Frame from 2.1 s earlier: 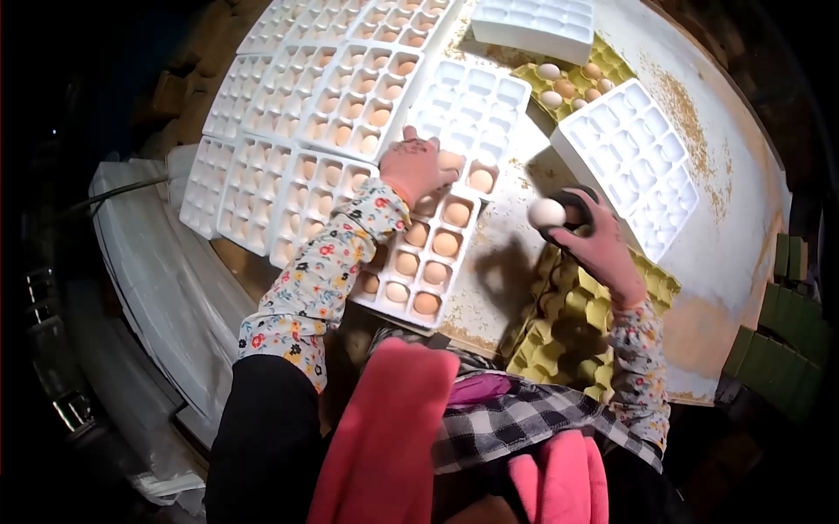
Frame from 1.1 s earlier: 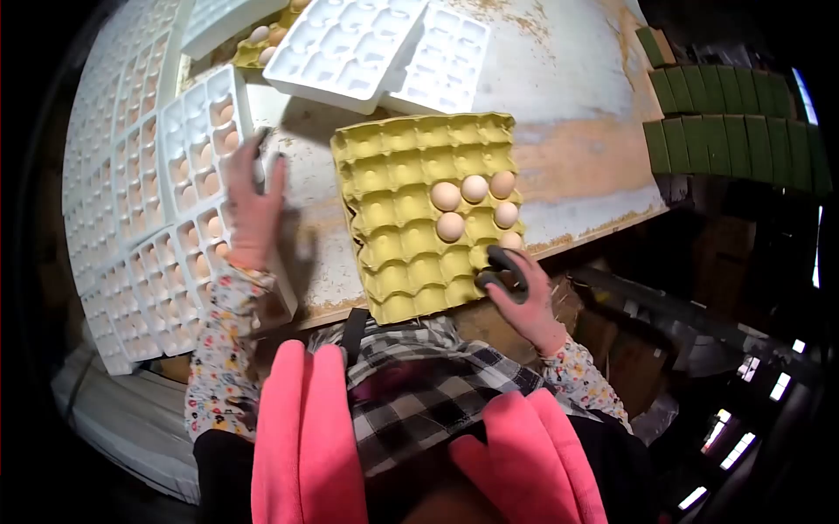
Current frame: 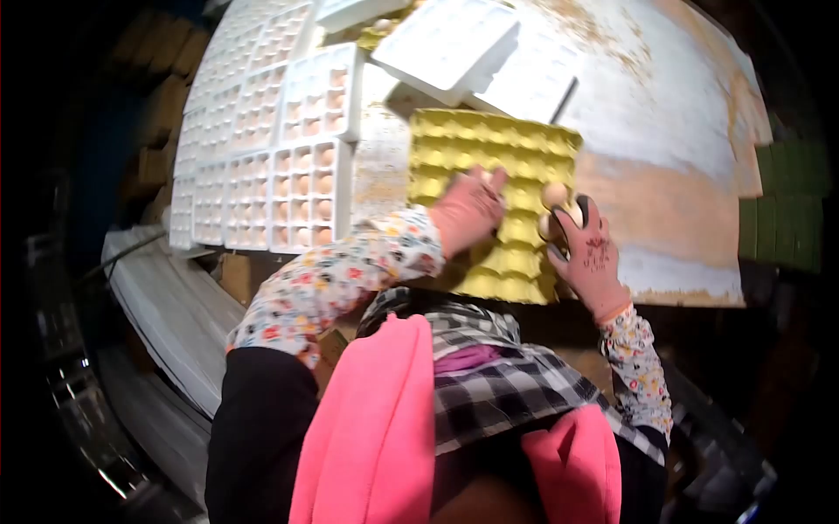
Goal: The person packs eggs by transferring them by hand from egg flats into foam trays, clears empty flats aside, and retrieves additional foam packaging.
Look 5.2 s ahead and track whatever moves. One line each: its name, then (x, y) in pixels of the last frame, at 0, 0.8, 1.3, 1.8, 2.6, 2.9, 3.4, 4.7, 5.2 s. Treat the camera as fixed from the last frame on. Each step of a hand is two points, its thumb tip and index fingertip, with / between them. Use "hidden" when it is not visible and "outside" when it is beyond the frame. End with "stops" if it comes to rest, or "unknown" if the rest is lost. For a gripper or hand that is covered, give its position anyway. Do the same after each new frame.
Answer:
white foam egg tray: (311, 196) (311, 196) (311, 196) (311, 196) (313, 181) (329, 96) (342, 0) (350, 17) (350, 17)
white foam egg tray: (319, 94) (319, 94) (319, 94) (319, 94) (319, 94) (337, 19) outside stops
white foam egg tray: (357, 10) (357, 10) outside outside (354, 49) (376, 4) (349, 86) (312, 139) (311, 143)
yellow egg flat: (496, 203) (496, 203) (496, 203) (496, 203) (496, 203) (496, 203) (496, 203) (481, 196) (667, 218)
yellow egg flat with a few eggs: (383, 29) (383, 29) (383, 29) (407, 12) (483, 40) stops
left hand: (487, 228)/(489, 196) (293, 81)/(296, 72) (311, 60)/(312, 46) (381, 30)/(385, 27) (294, 225)/(307, 203) (310, 152)/(314, 109) (330, 33)/(333, 2) (555, 213)/(557, 185) (331, 161)/(318, 135)
right hand: (561, 248)/(561, 214) (305, 64)/(322, 45) (385, 7)/outside outside (343, 92)/(354, 100) (355, 61)/(363, 63) (315, 150)/(333, 143) (561, 274)/(589, 256) (625, 279)/(624, 275)

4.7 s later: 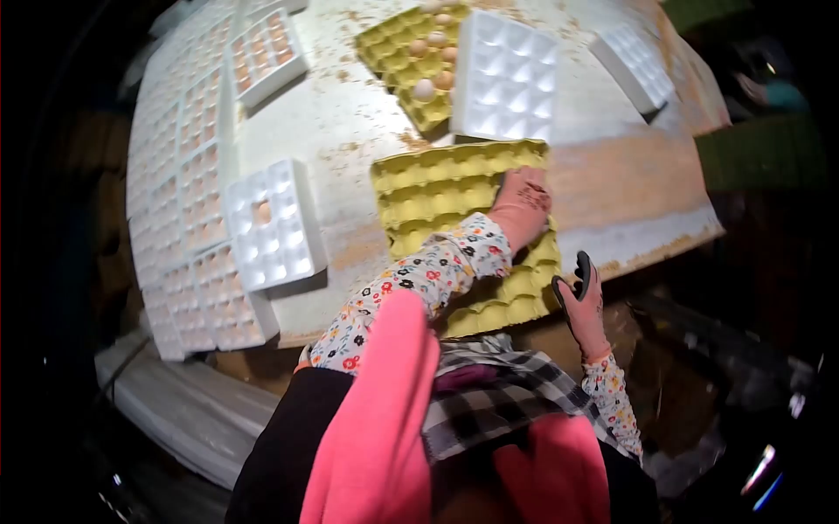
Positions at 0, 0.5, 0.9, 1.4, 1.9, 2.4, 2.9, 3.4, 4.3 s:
yellow egg flat: (461, 229) (640, 189) (617, 211) stops
left hand: (540, 227)/(533, 199) (298, 237)/(276, 214) (420, 325)/(419, 292) (421, 320)/(419, 299) (408, 296)/(392, 275) (404, 265)/(395, 233) (274, 279)/(258, 265) (256, 240)/(247, 219) (393, 207)/(384, 176)
right hand: (561, 283)/(581, 257) (616, 261)/(613, 256) (490, 313)/(492, 285) (438, 287)/(441, 273) (454, 257)/(450, 238) (432, 258)/(430, 231) (288, 262)/(278, 235) (267, 196)/(263, 179) (416, 196)/(425, 177)

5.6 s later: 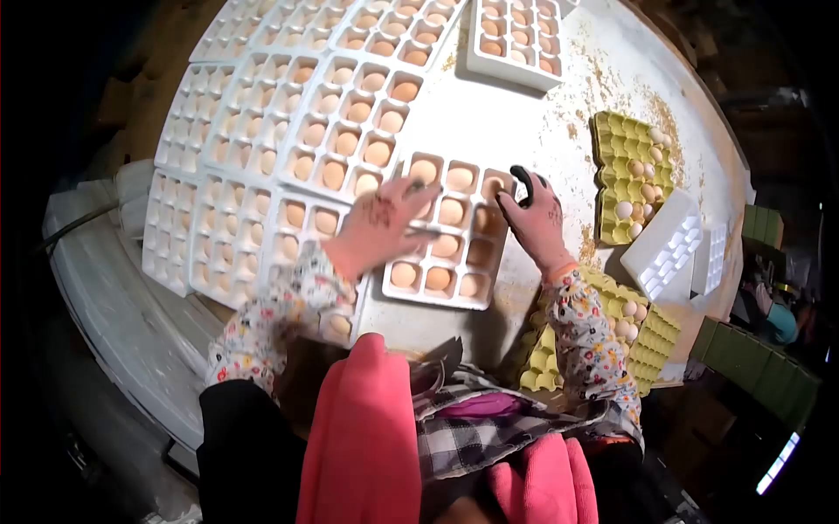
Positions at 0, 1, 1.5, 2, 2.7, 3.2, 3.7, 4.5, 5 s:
white foam egg tray: (516, 39) (516, 39) (507, 28) outside stops
white foam egg tray: (450, 229) (484, 168) (484, 159) (493, 83) (495, 69) stops
white foam egg tray: (665, 244) (665, 244) (665, 244) (665, 244) (666, 213) (470, 220) (472, 218) (466, 193) (466, 193)
white foam egg tray: (709, 258) (709, 258) (709, 258) (709, 258) (709, 258) (709, 258) (709, 258) (702, 247) (526, 340)
left hand: (430, 235)/(434, 185) (447, 231)/(462, 218) (446, 218)/(459, 204) (455, 121)/(474, 112) (403, 309)/(402, 281) (411, 305)/(412, 273) (475, 298)/(482, 259) (449, 403)/(439, 387) (506, 408)/(478, 382)
right hand: (501, 193)/(514, 167) outside/(576, 9) (520, 77)/(526, 37) (574, 87)/(590, 55) (621, 276)/(662, 240) (505, 285)/(496, 273) (529, 307)/(538, 280) (684, 271)/(690, 273) (597, 354)/(608, 342)

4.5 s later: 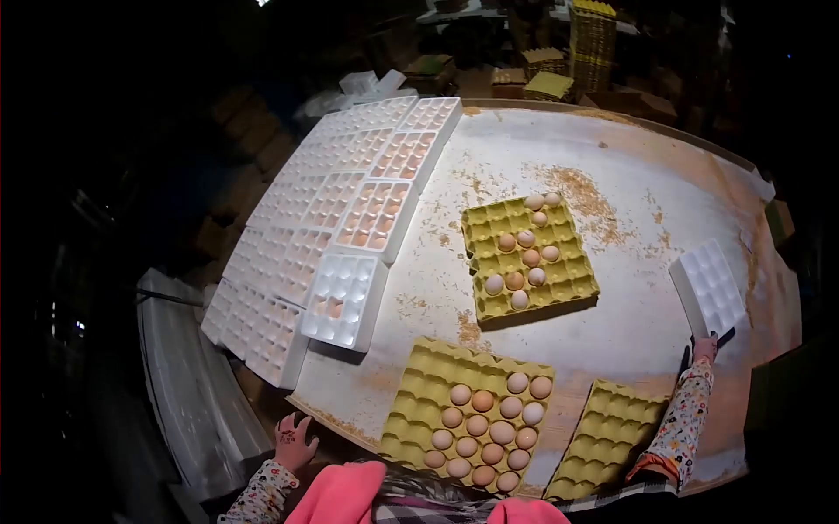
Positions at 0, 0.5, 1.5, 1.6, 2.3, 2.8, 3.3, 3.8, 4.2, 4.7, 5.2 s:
white foam egg tray: (708, 288) (359, 386) (319, 372) stops
left hand: (317, 441)/(307, 418) (311, 419)/(311, 403) (426, 466)/(440, 454) (426, 465)/(427, 449) (444, 426)/(452, 407) (332, 341)/(322, 324) (329, 259)/(331, 243) (249, 458)/(281, 476) unknown
right hand: (694, 333)/(708, 330) (413, 404)/(417, 388) (453, 476)/(456, 455) (464, 476)/(472, 462) (478, 435)/(478, 417) (371, 393)/(388, 372) (346, 271)/(352, 257) (408, 368)/(422, 344) (391, 476)/(406, 458) (500, 492)/(506, 477) (512, 475)/(531, 450)

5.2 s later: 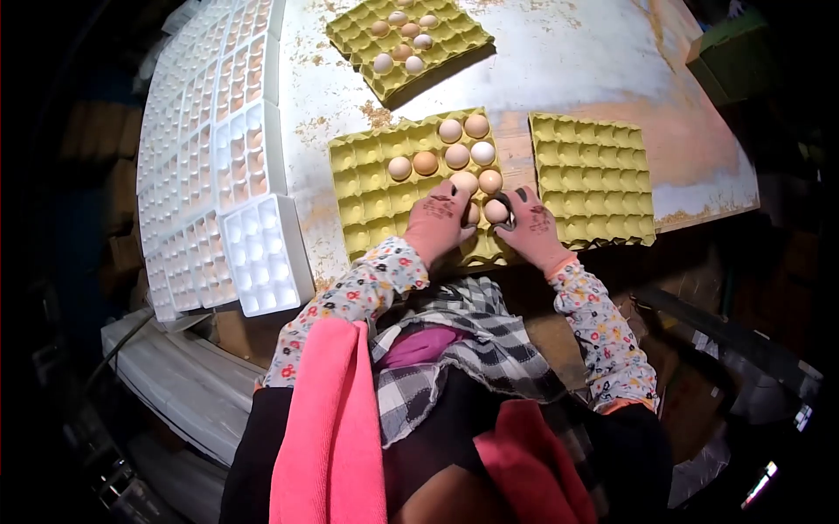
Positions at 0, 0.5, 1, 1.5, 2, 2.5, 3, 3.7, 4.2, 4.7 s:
left hand: (472, 227)/(463, 196) (458, 192)/(456, 168) (211, 163)/(211, 155) (215, 220)/(210, 205) (387, 194)/(388, 149) (399, 172)/(394, 146) (407, 157)/(405, 141) (291, 240)/(270, 223) (239, 265)/(229, 248) (292, 312)/(279, 272)
right hand: (499, 229)/(503, 193) (494, 196)/(489, 163) (225, 131)/(235, 114) (232, 224)/(231, 206) (475, 169)/(473, 131) (487, 123)/(487, 105) (477, 148)/(475, 127) (342, 229)/(346, 205) (253, 258)/(247, 239) (349, 234)/(354, 197)

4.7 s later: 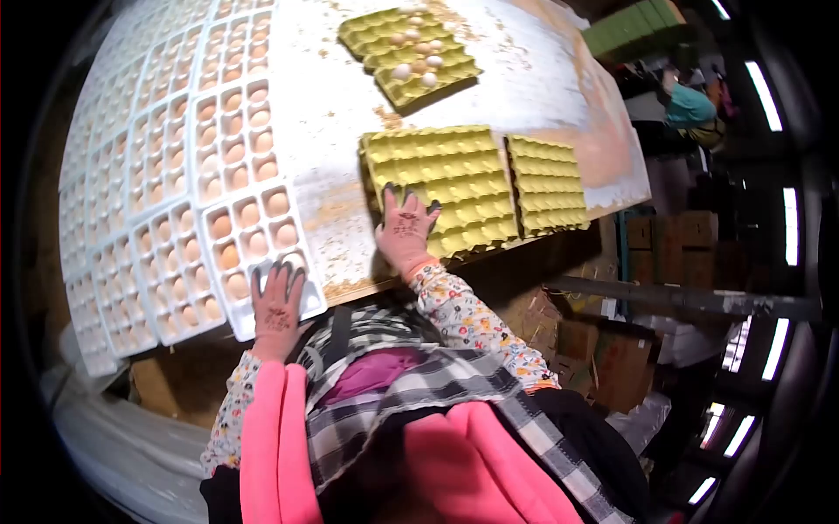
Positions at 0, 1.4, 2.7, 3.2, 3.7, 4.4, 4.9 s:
yellow egg flat: (440, 190) (551, 181) stops
yellow egg flat with a few eggs: (409, 56) (409, 56) (409, 56) (409, 55) (403, 56) (164, 170) (171, 169)
left hand: (312, 324)/(301, 274) (482, 234)/(468, 218) (285, 327)/(275, 287) (378, 261)/(351, 224) (294, 181)/(279, 154) (368, 299)/(353, 264) (414, 206)/(374, 202)
right hand: (382, 227)/(390, 189) (487, 226)/(486, 206) (415, 188)/(418, 173) (434, 78)/(430, 82) (438, 85)/(437, 80) (190, 146)/(195, 144) (488, 191)/(484, 198)

